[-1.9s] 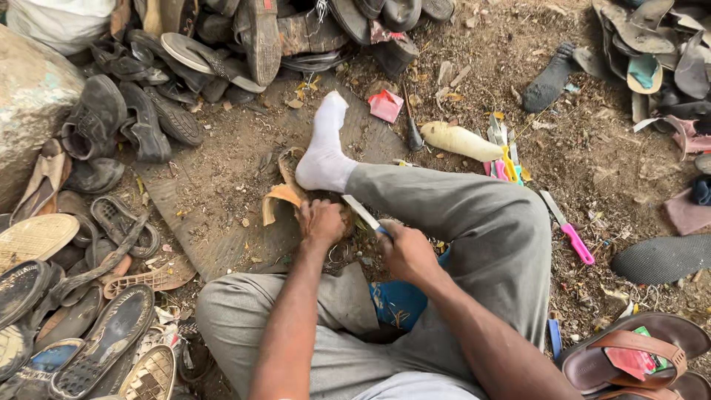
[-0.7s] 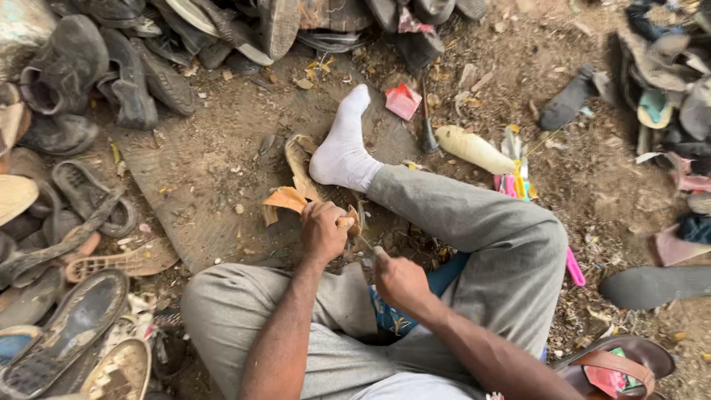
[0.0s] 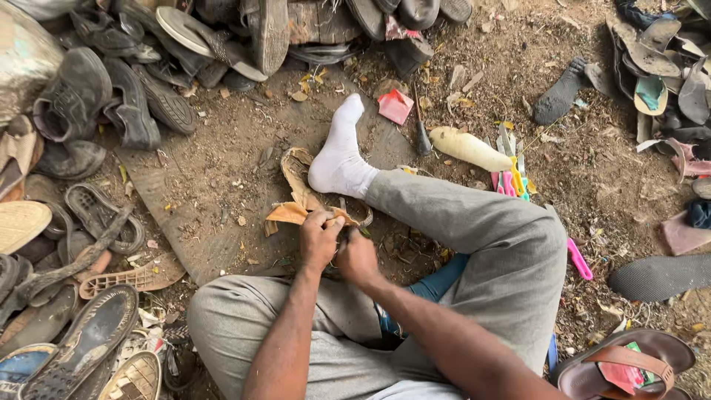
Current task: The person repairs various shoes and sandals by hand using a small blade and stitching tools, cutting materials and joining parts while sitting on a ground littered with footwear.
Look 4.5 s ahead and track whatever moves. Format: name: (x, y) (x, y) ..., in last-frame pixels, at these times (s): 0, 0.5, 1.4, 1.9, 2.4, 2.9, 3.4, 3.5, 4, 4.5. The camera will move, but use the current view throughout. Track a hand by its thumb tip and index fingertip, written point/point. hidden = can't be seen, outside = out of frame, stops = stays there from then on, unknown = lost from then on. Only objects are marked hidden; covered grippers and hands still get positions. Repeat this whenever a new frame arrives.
blue-handled knife: (347, 226) (365, 227) (345, 219) (335, 215) (342, 219) hidden hidden hidden (384, 224) (401, 205)
tan leather shoe upper: (293, 213) (308, 224) (319, 236) (320, 235) (327, 236) (324, 242) (306, 264) (310, 264) (229, 196) hidden
tan shoe sole: (306, 187) (307, 190) (304, 186) (320, 195) (320, 195) (320, 195) (320, 195) (320, 195) (320, 195) (338, 191)
left hand: (341, 220)/(334, 220) (318, 212)/(303, 205) (290, 196)/(290, 202) (289, 200)/(289, 205) (291, 214)/(290, 217) (308, 233)/(304, 236) (330, 262)/(327, 263) (329, 269)/(327, 268) (286, 201)/(289, 204) (319, 179)/(311, 182)
right hand: (343, 237)/(347, 237) (371, 251)/(370, 239) (324, 216)/(309, 197) (362, 231)/(338, 208) (373, 242)/(352, 215) (360, 240)/(365, 238) (336, 249)/(348, 238) (363, 237)/(363, 233) (407, 245)/(399, 228) (417, 222)/(412, 207)

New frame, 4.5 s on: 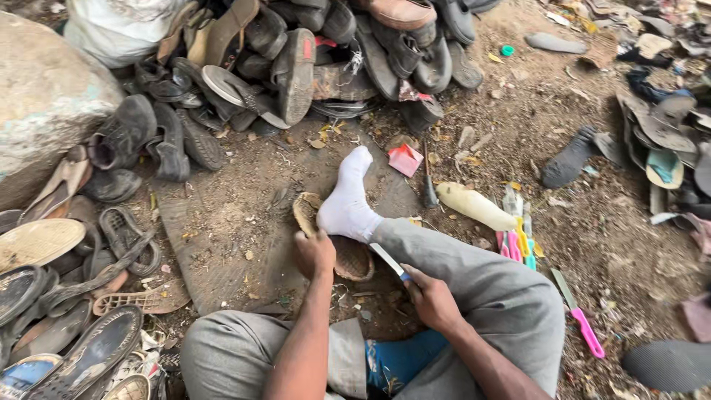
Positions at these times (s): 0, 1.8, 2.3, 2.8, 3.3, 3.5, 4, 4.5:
blue-handled knife: (392, 264) (300, 243) (301, 241) (294, 242) (297, 248) (291, 251) hidden hidden
beige slip-on shoe: (58, 186) outside (149, 135) (181, 125) stops
dusty black Mary Jane shoe: (111, 184) (111, 184) (111, 184) (72, 181) (193, 177) stops
dark lace-up shoe: (122, 133) (122, 133) (122, 133) (122, 133) (65, 159) (78, 169) (289, 205) (268, 231)
dark shoe with treaded sole: (201, 141) (201, 141) (201, 141) (201, 141) (201, 141) (201, 141) (188, 137) (216, 214)
small black sneaker with white sole: hidden (104, 143) (104, 143) (104, 143) (104, 143) (104, 143) (104, 143) (129, 126)
long black slip-on shoe: hidden (142, 93) (142, 93) (142, 93) (142, 93) (142, 93) (142, 93) (161, 93)
left hand: (317, 233)/(308, 235) (91, 188)/(58, 180) (175, 166)/(184, 163) (118, 179)/(107, 183) (130, 148)/(68, 156) (137, 174)/(93, 165) (200, 149)/(191, 142) (129, 150)/(110, 127)
right hand: (407, 283)/(404, 266) (306, 251)/(302, 237) (306, 249)/(303, 236) (300, 248)/(298, 234) (303, 252)/(301, 238) (297, 256)/(295, 242) (305, 255)/(303, 241) (310, 264)/(306, 246)

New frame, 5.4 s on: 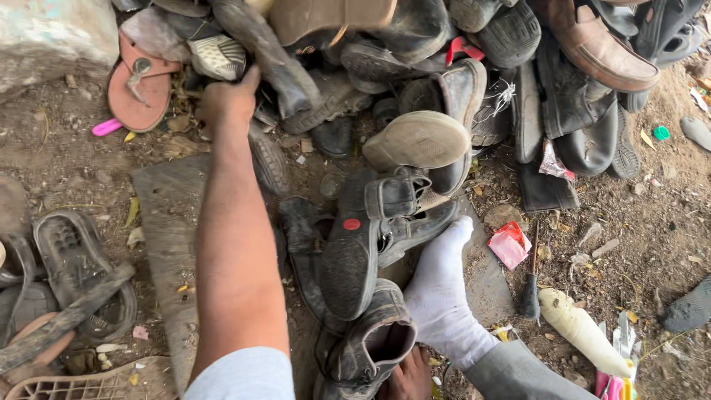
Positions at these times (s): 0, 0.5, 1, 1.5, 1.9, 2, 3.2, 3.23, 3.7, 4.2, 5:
dark lace-up shoe: (364, 342) (364, 342) outside (351, 376) outside outside (442, 366) (443, 367) (440, 377) (443, 376) (481, 399)
small black sneaker with white sole: (218, 58) (176, 338) (155, 292) stops
long black slip-on shoe: (267, 56) (342, 149) (321, 141) stops
left hand: (255, 76)/(236, 99) (327, 235)/(308, 211) outside outside outside outside outside outside outside outside outside
right hand: (385, 370)/(388, 333) (394, 347)/(398, 303) outside/(384, 371) outside outside outside outside outside outside outside outside

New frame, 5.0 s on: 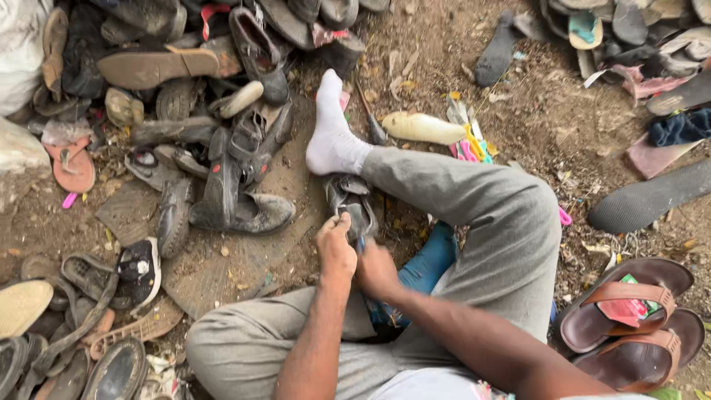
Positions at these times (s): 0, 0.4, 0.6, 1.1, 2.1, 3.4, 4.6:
blue-handled knife: (362, 239) (364, 239) (366, 250) (385, 236) (342, 237) (335, 249) (373, 258)
dark lace-up shoe: (351, 208) (355, 207) (358, 211) (339, 213) (298, 219) (311, 215) (331, 213)
left hand: (345, 213)/(350, 213) (348, 207)/(358, 207) (354, 219)/(361, 209) (369, 237)/(368, 240) (320, 191)/(316, 202) (313, 209)/(311, 208) (338, 225)/(317, 210)
right hand: (360, 253)/(365, 256) (356, 247)/(361, 250) (364, 257)/(368, 264) (382, 240)/(385, 243) (342, 240)/(346, 239) (334, 265)/(340, 264) (377, 272)/(384, 272)

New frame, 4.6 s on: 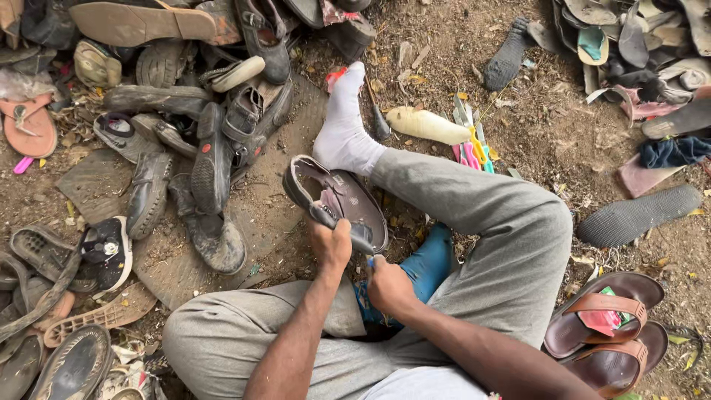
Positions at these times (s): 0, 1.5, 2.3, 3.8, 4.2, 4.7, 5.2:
blue-handled knife: (370, 258) (355, 283) (403, 196) (399, 210) (395, 198) (389, 209) (380, 212)
dusty black Mary Jane shoe: (209, 228) (209, 228) (209, 228) (209, 228) (209, 228) (209, 228) (221, 251)
dark lace-up shoe: (333, 208) (286, 258) (254, 260) (419, 91) hidden hidden hidden
dark grey shoe sole: hidden (345, 213) (345, 213) (345, 213) (347, 219) outside outside
left hand: (340, 221)/(319, 203) (269, 223)/(266, 230) (302, 243)/(297, 233) (489, 190)/(499, 170) (340, 228)/(331, 234) (136, 338)/(141, 323) (210, 245)/(209, 243)
right hand: (373, 272)/(380, 272) (375, 294)/(357, 276) (408, 217)/(404, 200) (400, 218)/(394, 205) (400, 217)/(392, 205) (398, 233)/(389, 220) (389, 233)/(383, 221)

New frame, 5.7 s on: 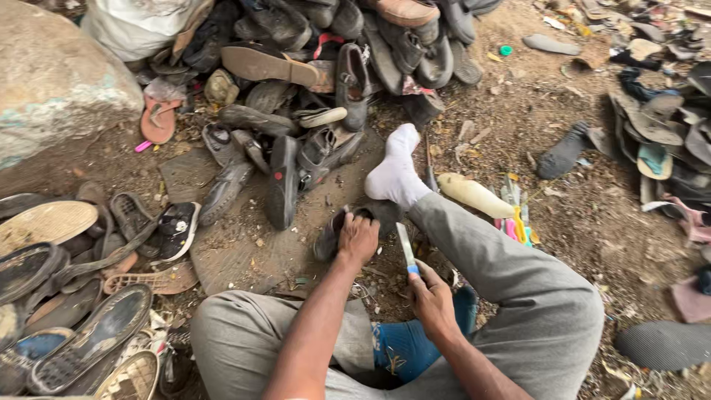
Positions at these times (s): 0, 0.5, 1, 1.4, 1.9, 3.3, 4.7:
blue-handled knife: (408, 251) (389, 256) (362, 224) (363, 234) (357, 244) (361, 271) (384, 298)
dusty black Mary Jane shoe: (353, 226) (344, 225) (340, 227) (339, 224) (342, 226) (358, 230) (380, 236)
left hand: (372, 229)/(372, 230) (363, 234)/(361, 231) (352, 230)/(352, 237) (358, 230)/(355, 234) (358, 228)/(356, 230) (346, 250)/(352, 248) (387, 245)/(379, 250)
right hand: (411, 274)/(408, 262) (396, 274)/(396, 259) (372, 248)/(365, 228) (377, 265)/(373, 239) (358, 253)/(359, 244) (364, 274)/(362, 269) (383, 310)/(385, 310)

